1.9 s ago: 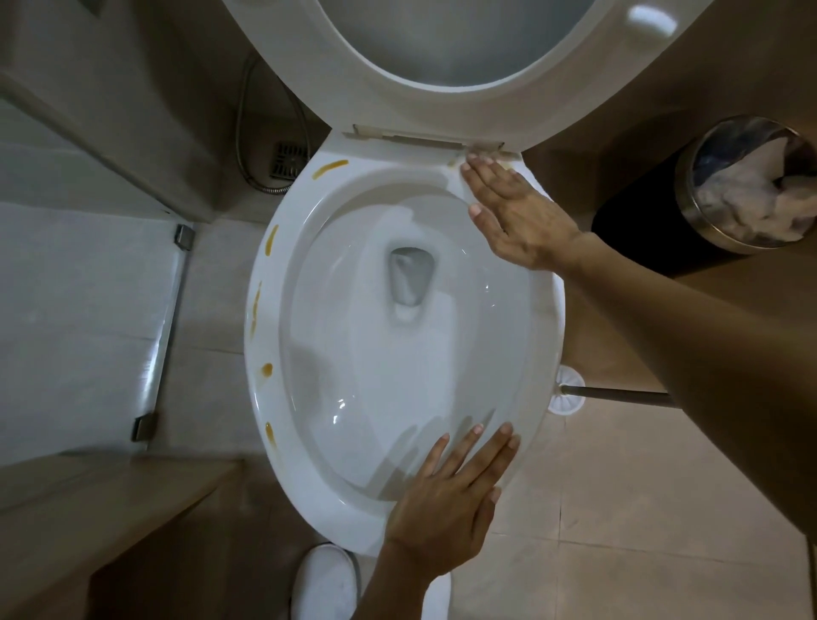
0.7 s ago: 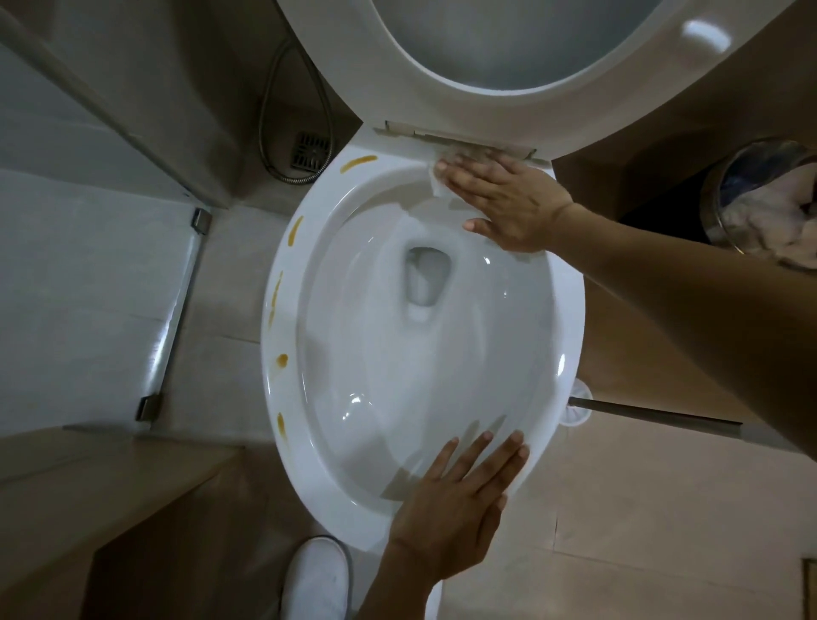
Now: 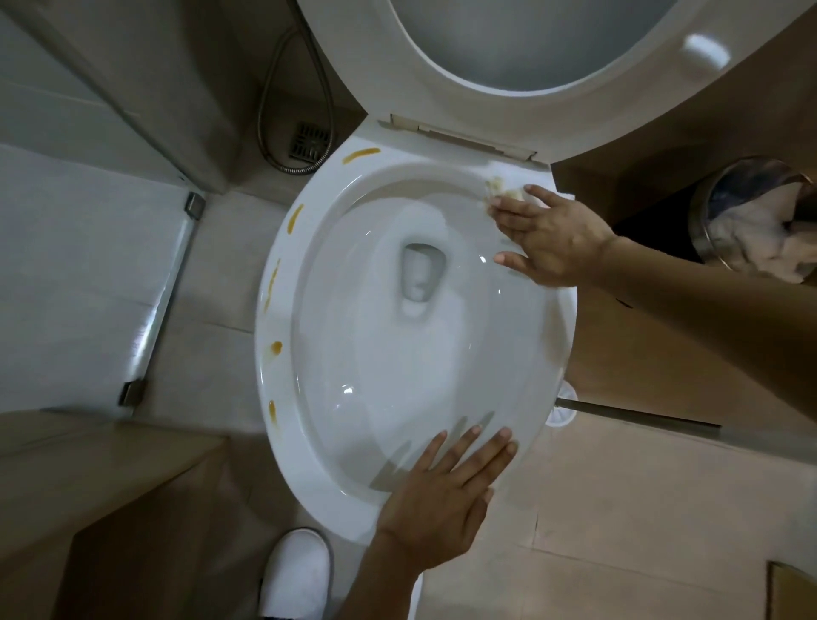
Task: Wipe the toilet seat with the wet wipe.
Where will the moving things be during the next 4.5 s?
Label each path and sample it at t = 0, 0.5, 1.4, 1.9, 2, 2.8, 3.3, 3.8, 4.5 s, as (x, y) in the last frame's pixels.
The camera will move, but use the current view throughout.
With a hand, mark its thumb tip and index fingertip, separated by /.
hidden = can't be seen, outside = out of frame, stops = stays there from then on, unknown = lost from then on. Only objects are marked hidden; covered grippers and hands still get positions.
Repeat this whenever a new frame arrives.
white wet wipe: (513, 203) (528, 226) (550, 294) (546, 354) (540, 374) (557, 296) (519, 426) (402, 514) (396, 517)
left hand: (487, 487)/(506, 437) (488, 486)/(507, 438) (488, 485)/(505, 438) (486, 486)/(505, 437) (485, 488)/(505, 438) (485, 487)/(497, 441) (373, 514)/(374, 456) (349, 518)/(343, 456) (351, 518)/(344, 458)
right hand: (500, 253)/(488, 213) (514, 268)/(520, 251) (536, 329)/(536, 318) (537, 395)/(511, 369) (539, 417)/(505, 372) (553, 339)/(545, 291) (509, 477)/(504, 417) (400, 586)/(397, 511) (381, 540)/(398, 484)

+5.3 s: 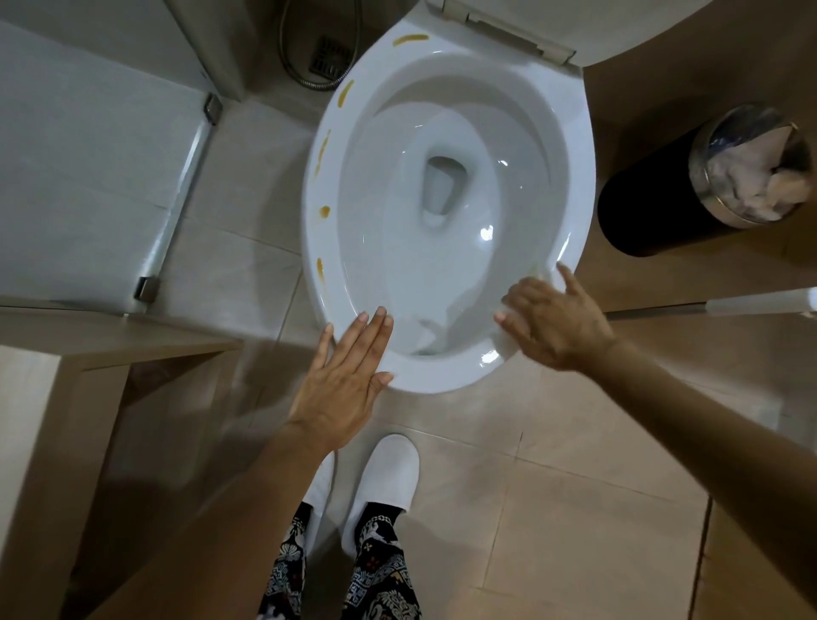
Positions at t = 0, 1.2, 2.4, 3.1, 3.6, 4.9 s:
white wet wipe: (534, 291) (565, 165) (536, 93) (549, 268) (445, 348) (400, 350)
left hand: (386, 366)/(381, 320) (388, 365)/(383, 322) (390, 367)/(385, 322) (388, 366)/(383, 320) (382, 364)/(382, 319) (419, 361)/(386, 326)
right hand: (501, 310)/(505, 300) (529, 197)/(545, 166) (511, 147)/(517, 94) (518, 299)/(528, 285) (423, 399)/(433, 345) (522, 244)/(562, 215)

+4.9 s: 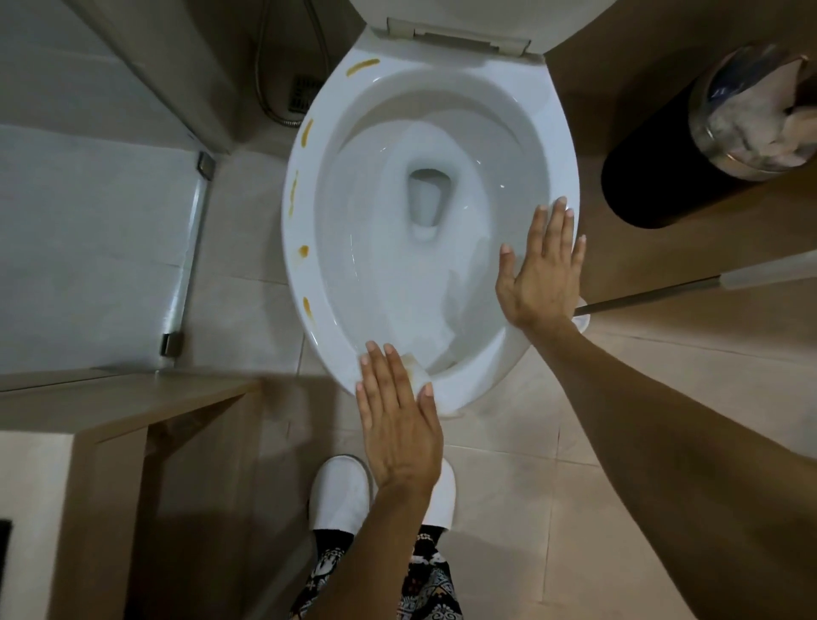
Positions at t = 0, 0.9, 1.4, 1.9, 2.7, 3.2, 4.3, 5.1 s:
white wet wipe: (398, 375) (307, 254) (315, 283) (305, 174) (306, 194) (312, 280) (306, 206) (342, 97)
left hand: (419, 384)/(382, 352) (329, 270)/(290, 237) (342, 308)/(321, 267) (323, 201)/(310, 155) (321, 219)/(299, 176) (348, 308)/(319, 268) (325, 234)/(314, 188) (344, 130)/(353, 81)

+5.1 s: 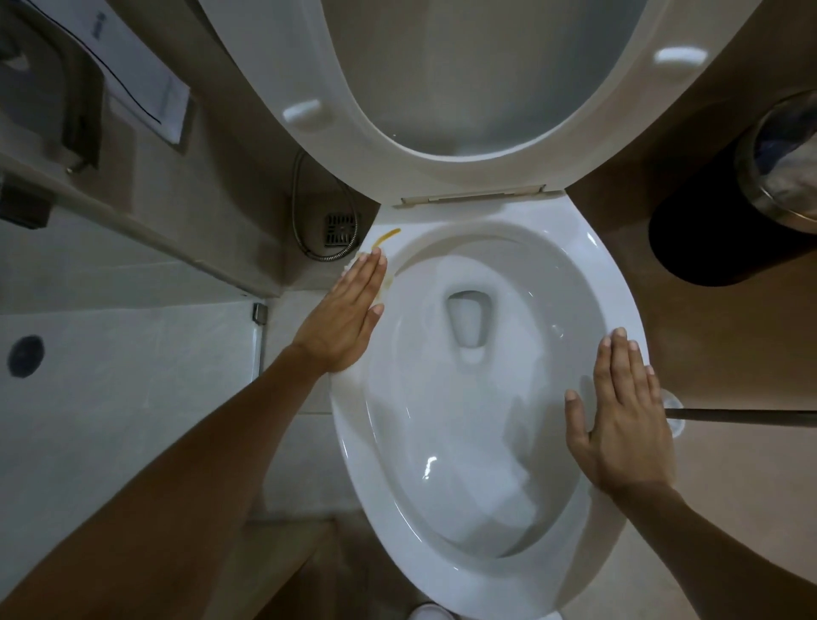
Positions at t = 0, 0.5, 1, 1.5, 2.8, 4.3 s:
white wet wipe: (370, 272) (371, 273) (394, 254) (390, 251) (408, 240) (403, 232)
left hand: (377, 301)/(378, 255) (388, 296)/(358, 256) (407, 271)/(403, 230) (400, 276)/(401, 235) (434, 268)/(402, 228) (413, 265)/(448, 240)

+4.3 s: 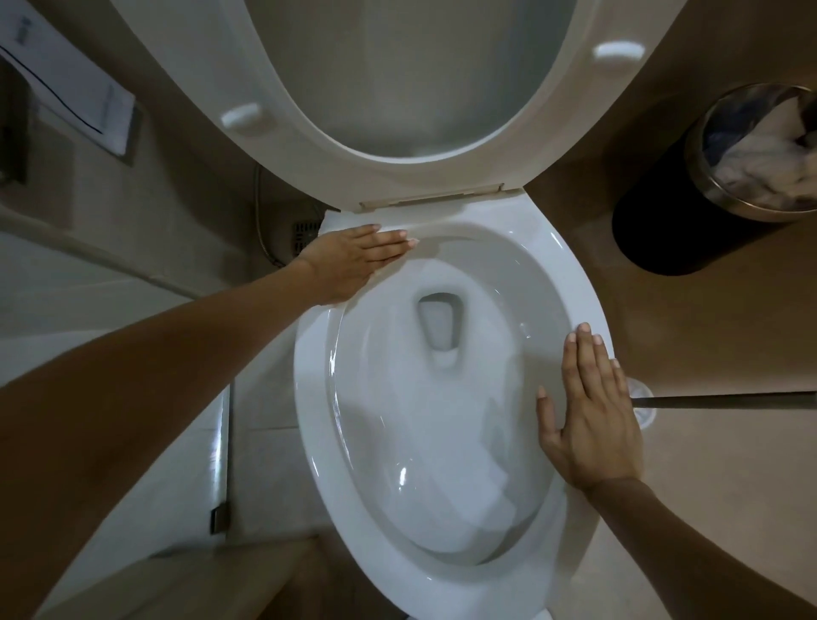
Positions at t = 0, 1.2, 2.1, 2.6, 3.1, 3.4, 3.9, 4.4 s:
white wet wipe: (364, 238) (394, 231) (323, 330) (321, 384) (324, 383) (325, 376) (330, 416) (348, 480)
left hand: (376, 271)/(411, 244) (401, 260)/(444, 240) (344, 361)/(357, 325) (344, 407)/(332, 376) (338, 397)/(348, 361) (338, 380)/(351, 361) (344, 417)/(352, 398) (363, 494)/(365, 460)

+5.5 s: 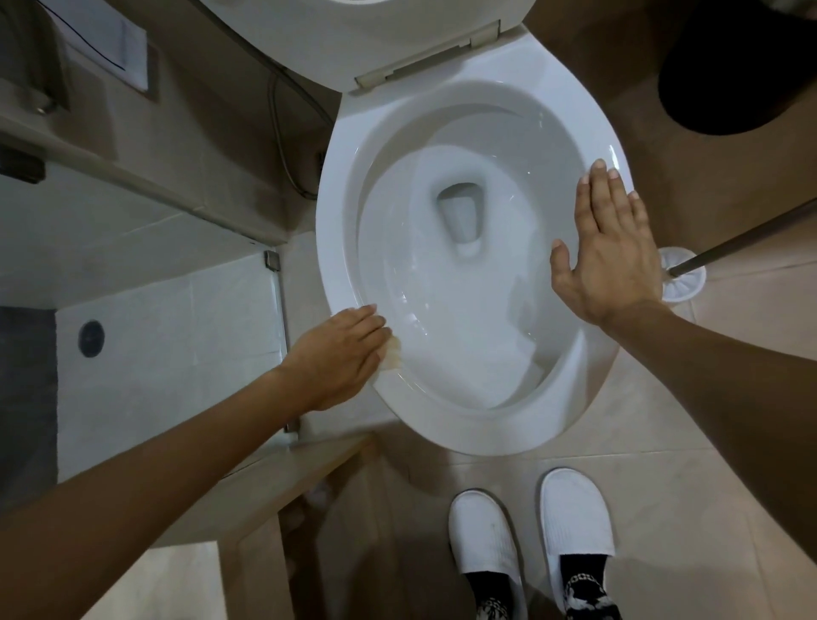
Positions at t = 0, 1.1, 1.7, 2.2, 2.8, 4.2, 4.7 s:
white wet wipe: (378, 348) (502, 418) (488, 428) (389, 359) (349, 279) (353, 142) (349, 176)
left hand: (384, 347)/(384, 333) (535, 460)/(535, 394) (507, 476)/(524, 420) (391, 386)/(392, 337) (366, 296)/(341, 261) (352, 154)/(326, 121) (349, 195)/(329, 155)

